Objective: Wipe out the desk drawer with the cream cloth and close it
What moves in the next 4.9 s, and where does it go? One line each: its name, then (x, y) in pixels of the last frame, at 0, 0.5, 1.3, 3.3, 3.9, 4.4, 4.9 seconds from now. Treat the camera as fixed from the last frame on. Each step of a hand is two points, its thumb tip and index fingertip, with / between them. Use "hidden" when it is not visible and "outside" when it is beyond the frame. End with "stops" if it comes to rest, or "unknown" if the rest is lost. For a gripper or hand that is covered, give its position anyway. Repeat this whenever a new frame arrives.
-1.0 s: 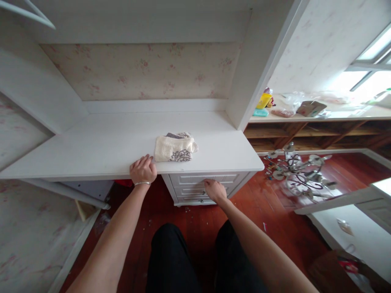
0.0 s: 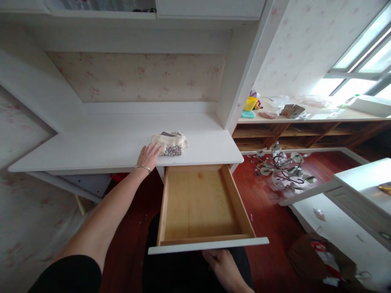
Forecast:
cream cloth with dark pattern: (170, 144) (171, 143) (180, 176) (208, 205) (204, 212) (205, 212) (201, 206)
left hand: (154, 155)/(162, 147) (172, 153)/(174, 141) (186, 187)/(191, 178) (204, 191)/(204, 193) (200, 201)/(198, 199) (206, 195)/(203, 191) (198, 186)/(195, 195)
right hand: (205, 250)/(211, 270) (205, 257)/(215, 272) (204, 255)/(214, 273) (223, 227)/(214, 226) (212, 202)/(209, 191) (212, 196)/(212, 198) (204, 181)/(202, 181)

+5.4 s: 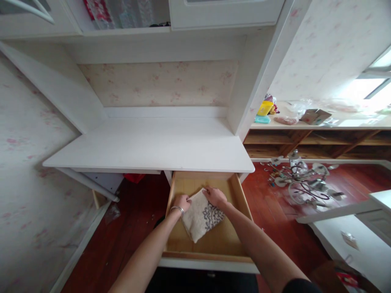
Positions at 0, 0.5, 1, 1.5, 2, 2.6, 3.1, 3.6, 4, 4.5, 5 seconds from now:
cream cloth with dark pattern: (202, 215) (203, 215) (195, 193) (211, 191) (221, 209) (210, 226) (195, 200) (194, 191) (213, 190) (220, 214) (210, 226)
left hand: (190, 201)/(191, 203) (213, 214)/(209, 201) (195, 194)/(200, 186) (219, 193)/(218, 184) (236, 224)/(234, 204) (212, 248)/(219, 219) (196, 206)/(201, 190) (203, 201)/(199, 187) (225, 202)/(220, 186) (233, 235)/(232, 212) (214, 246)/(220, 225)
right hand: (204, 191)/(205, 191) (209, 192)/(214, 193) (259, 230)/(254, 227) (257, 245)/(255, 241) (257, 244)/(255, 242) (257, 244)/(255, 243) (256, 245)/(254, 243) (256, 244)/(254, 242) (255, 240)/(253, 240) (257, 246)/(254, 247) (257, 247)/(254, 247)

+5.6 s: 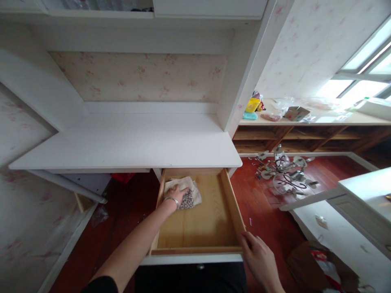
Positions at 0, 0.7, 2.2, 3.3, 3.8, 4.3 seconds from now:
cream cloth with dark pattern: (183, 193) (201, 187) (184, 204) (209, 190) (211, 222) (185, 202)
left hand: (181, 201)/(187, 189) (203, 192)/(207, 182) (184, 217)/(194, 201) (217, 206)/(222, 191) (215, 243)/(224, 221) (185, 212)/(193, 194)

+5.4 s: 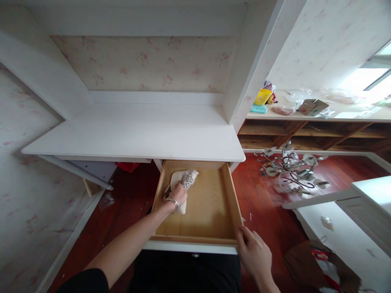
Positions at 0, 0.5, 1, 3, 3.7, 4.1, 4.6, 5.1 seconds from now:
cream cloth with dark pattern: (181, 189) (196, 182) (210, 176) (171, 177) (171, 183) (191, 171) (221, 174) (227, 220)

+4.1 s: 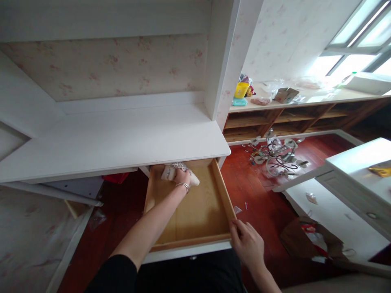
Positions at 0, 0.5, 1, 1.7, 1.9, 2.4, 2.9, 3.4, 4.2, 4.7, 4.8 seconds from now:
cream cloth with dark pattern: (180, 173) (209, 171) (220, 216) (160, 227) (159, 219) (161, 184) (169, 196) (176, 174) (216, 196) (182, 219) (170, 222)
left hand: (189, 168)/(187, 169) (217, 178)/(217, 174) (214, 236)/(219, 230) (167, 237)/(157, 235) (165, 215)/(155, 217) (161, 188)/(160, 187) (161, 195)/(165, 194) (186, 169)/(183, 170) (216, 212)/(222, 206) (171, 237)/(178, 239) (159, 239)/(161, 241)

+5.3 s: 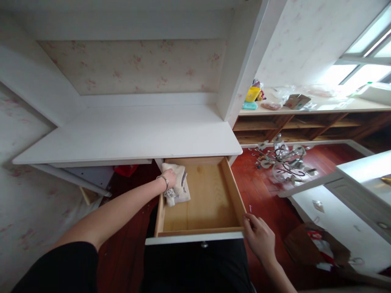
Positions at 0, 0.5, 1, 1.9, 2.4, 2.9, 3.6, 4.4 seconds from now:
cream cloth with dark pattern: (175, 182) (177, 181) (165, 162) (167, 170) (163, 204) (177, 226) (246, 217) (247, 183)
left hand: (179, 188)/(174, 188) (171, 185)/(174, 185) (154, 161)/(160, 155) (165, 177)/(173, 171) (152, 219)/(165, 205) (178, 242)/(192, 226) (252, 226)/(261, 218) (247, 193)/(256, 187)
right hand: (245, 218)/(243, 219) (245, 218)/(244, 218) (244, 218)/(244, 218) (243, 217)/(243, 218) (244, 218)/(243, 218) (261, 215)/(256, 211) (276, 231)/(276, 228) (276, 219)/(281, 218)

